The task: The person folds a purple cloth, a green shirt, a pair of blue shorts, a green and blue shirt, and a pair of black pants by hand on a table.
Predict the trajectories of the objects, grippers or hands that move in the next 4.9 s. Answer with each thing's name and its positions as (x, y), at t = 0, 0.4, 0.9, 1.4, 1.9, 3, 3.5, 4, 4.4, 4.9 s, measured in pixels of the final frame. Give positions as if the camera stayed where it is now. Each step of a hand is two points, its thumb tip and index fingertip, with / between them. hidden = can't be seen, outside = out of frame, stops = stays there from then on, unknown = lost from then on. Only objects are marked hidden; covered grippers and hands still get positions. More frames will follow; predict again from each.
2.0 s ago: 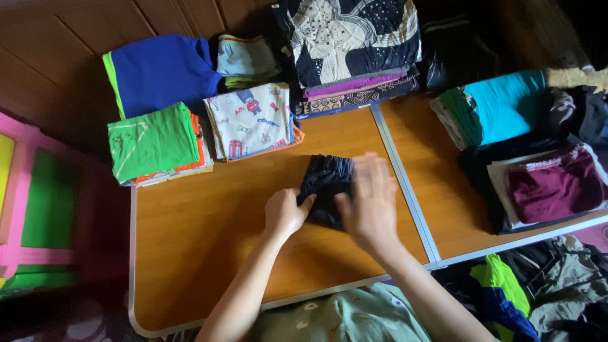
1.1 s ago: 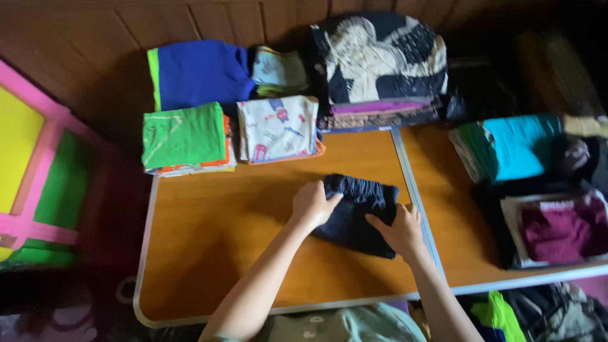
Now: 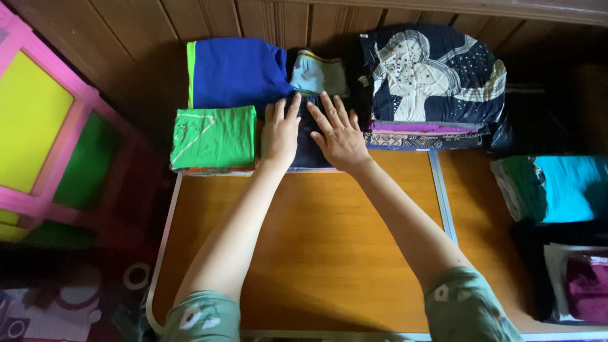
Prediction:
navy blue shorts: (308, 138) (311, 140) (321, 125) stops
neon green and blue shirt: outside outside outside outside outside outside (403, 215) (358, 223) (354, 218) (348, 236)
left hand: (299, 118)/(298, 94) (299, 121)/(299, 99) (325, 131)/(316, 89) (487, 266)/(522, 229) (514, 332)/(562, 320) (540, 338)/(539, 294) (273, 264)/(272, 218) (246, 265)/(242, 244) (228, 286)/(228, 245) (121, 212)/(145, 166)
right hand: (312, 132)/(311, 101) (314, 133)/(315, 104) (345, 162)/(364, 123) outside outside outside outside (446, 244)/(452, 217) (455, 256)/(460, 229) (536, 199)/(537, 191)

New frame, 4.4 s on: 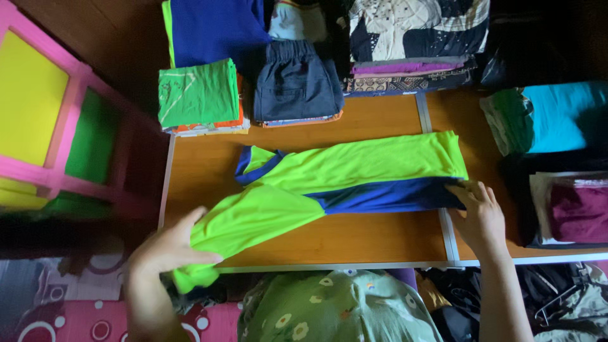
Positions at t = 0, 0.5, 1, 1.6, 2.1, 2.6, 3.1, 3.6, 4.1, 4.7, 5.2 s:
neon green and blue shirt: (342, 181) (331, 195) (337, 158) (346, 176) (348, 174) (345, 173) (334, 183) (336, 184) (341, 181) (347, 179) (352, 181)
left hand: (217, 254)/(215, 215) (81, 180)/(104, 133) (174, 324)/(217, 274) (310, 187)/(305, 156) (309, 188)/(301, 155) (301, 165)/(294, 139) (211, 215)/(203, 212) (232, 317)/(227, 301) (214, 317)/(223, 280) (278, 183)/(269, 183) (281, 185)/(271, 179)
right hand: (445, 211)/(449, 183) (526, 144)/(527, 136) (533, 181)/(527, 158) (431, 158)/(445, 152) (482, 142)/(491, 129) (367, 168)/(382, 142) (334, 202)/(334, 167) (270, 214)/(259, 184) (260, 303)/(242, 285) (415, 152)/(400, 144) (430, 155)/(437, 141)

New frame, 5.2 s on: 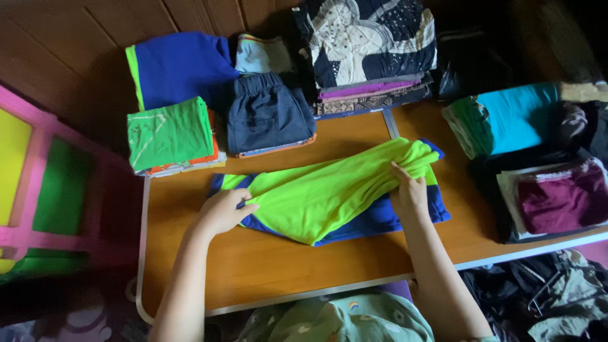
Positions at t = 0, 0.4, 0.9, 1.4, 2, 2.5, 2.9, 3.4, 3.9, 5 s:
neon green and blue shirt: (328, 197) (333, 194) (335, 197) (338, 196) (337, 194) (339, 191) (331, 194) (351, 203) (371, 204) (355, 194)
left hand: (258, 207)/(248, 202) (321, 216)/(317, 190) (326, 227)/(318, 187) (328, 233)/(319, 188) (328, 233)/(316, 187) (317, 229)/(288, 176) (264, 231)/(252, 191) (276, 254)/(268, 247) (323, 216)/(316, 214) (306, 223)/(299, 220)
right hand: (396, 165)/(401, 153) (389, 168)/(395, 156) (425, 150)/(442, 140) (453, 157)/(459, 154) (442, 156)/(459, 148) (298, 204)/(304, 169) (378, 172)/(395, 142) (276, 274)/(267, 240) (391, 185)/(380, 184) (318, 249)/(334, 201)

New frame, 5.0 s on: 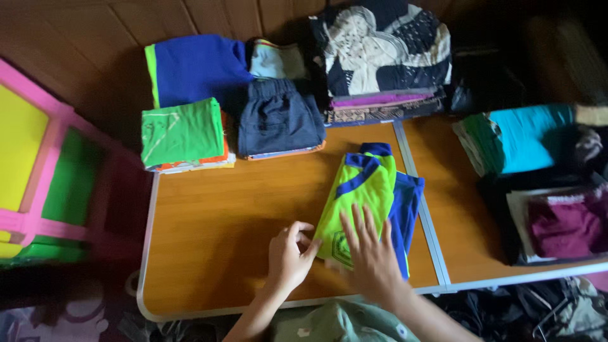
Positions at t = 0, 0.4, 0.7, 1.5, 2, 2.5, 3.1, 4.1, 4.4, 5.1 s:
neon green and blue shirt: (369, 207) (360, 222) (361, 230) (353, 208) (355, 206) (349, 206) (347, 212) (265, 108) (197, 47) (198, 62)
left hand: (317, 235)/(310, 233) (332, 238)/(331, 231) (319, 219)/(332, 228) (329, 211)/(319, 218) (323, 203)/(316, 203) (322, 201)/(313, 204) (309, 204)/(303, 214) (230, 127)/(218, 100) (167, 53)/(155, 30) (206, 66)/(190, 36)
right hand: (328, 263)/(346, 214) (362, 280)/(349, 249) (372, 241)/(360, 227) (349, 209)/(347, 182) (394, 201)/(403, 199) (371, 198)/(391, 181) (371, 201)/(373, 179) (309, 108)/(308, 76) (222, 42)/(223, 34) (217, 89)/(209, 52)

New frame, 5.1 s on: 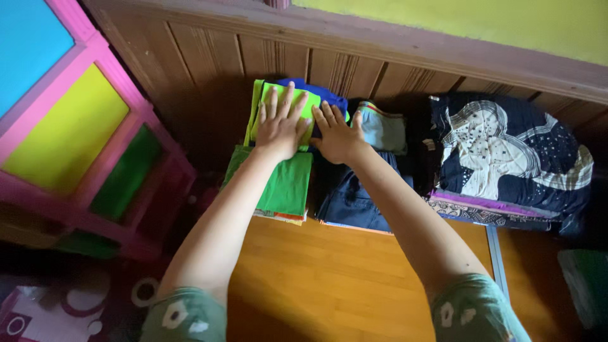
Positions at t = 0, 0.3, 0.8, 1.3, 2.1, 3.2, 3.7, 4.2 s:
neon green and blue shirt: (304, 114) (304, 114) (321, 146) stops
black short pants with lettering: hidden hidden hidden outside outside outside (479, 319) outside
left hand: (309, 118)/(304, 89) (312, 123)/(305, 90) (331, 134)/(313, 93) outside outside (393, 316)/(386, 307) outside/(420, 338) outside
right hand: (311, 140)/(314, 104) (310, 141)/(319, 108) (378, 186)/(393, 156) outside outside (605, 307)/outside (413, 341)/(422, 303) outside/(523, 334)

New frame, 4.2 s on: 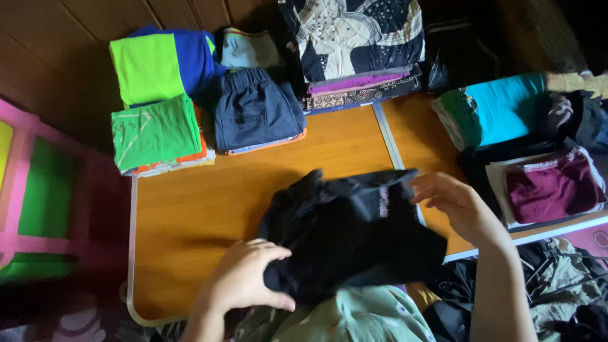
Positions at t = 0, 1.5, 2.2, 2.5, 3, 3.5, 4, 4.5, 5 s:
black short pants with lettering: (347, 233) (315, 239) (315, 252) outside (342, 208) (326, 207) (312, 197) (314, 197) (311, 202)
left hand: (288, 296)/(287, 252) (287, 192)/(300, 195) (318, 175)/(286, 191) (312, 148)/(279, 170) (158, 185)/(166, 155) (250, 168)/(220, 151) (289, 205)/(275, 175) (287, 247)/(281, 213) (287, 280)/(280, 224)
right hand: (434, 207)/(416, 188) (317, 213)/(322, 187) (332, 235)/(362, 213) (357, 235)/(373, 178) (505, 140)/(501, 128) (431, 96)/(445, 90) (350, 176)/(356, 151) (386, 236)/(387, 228) (414, 200)/(423, 199)

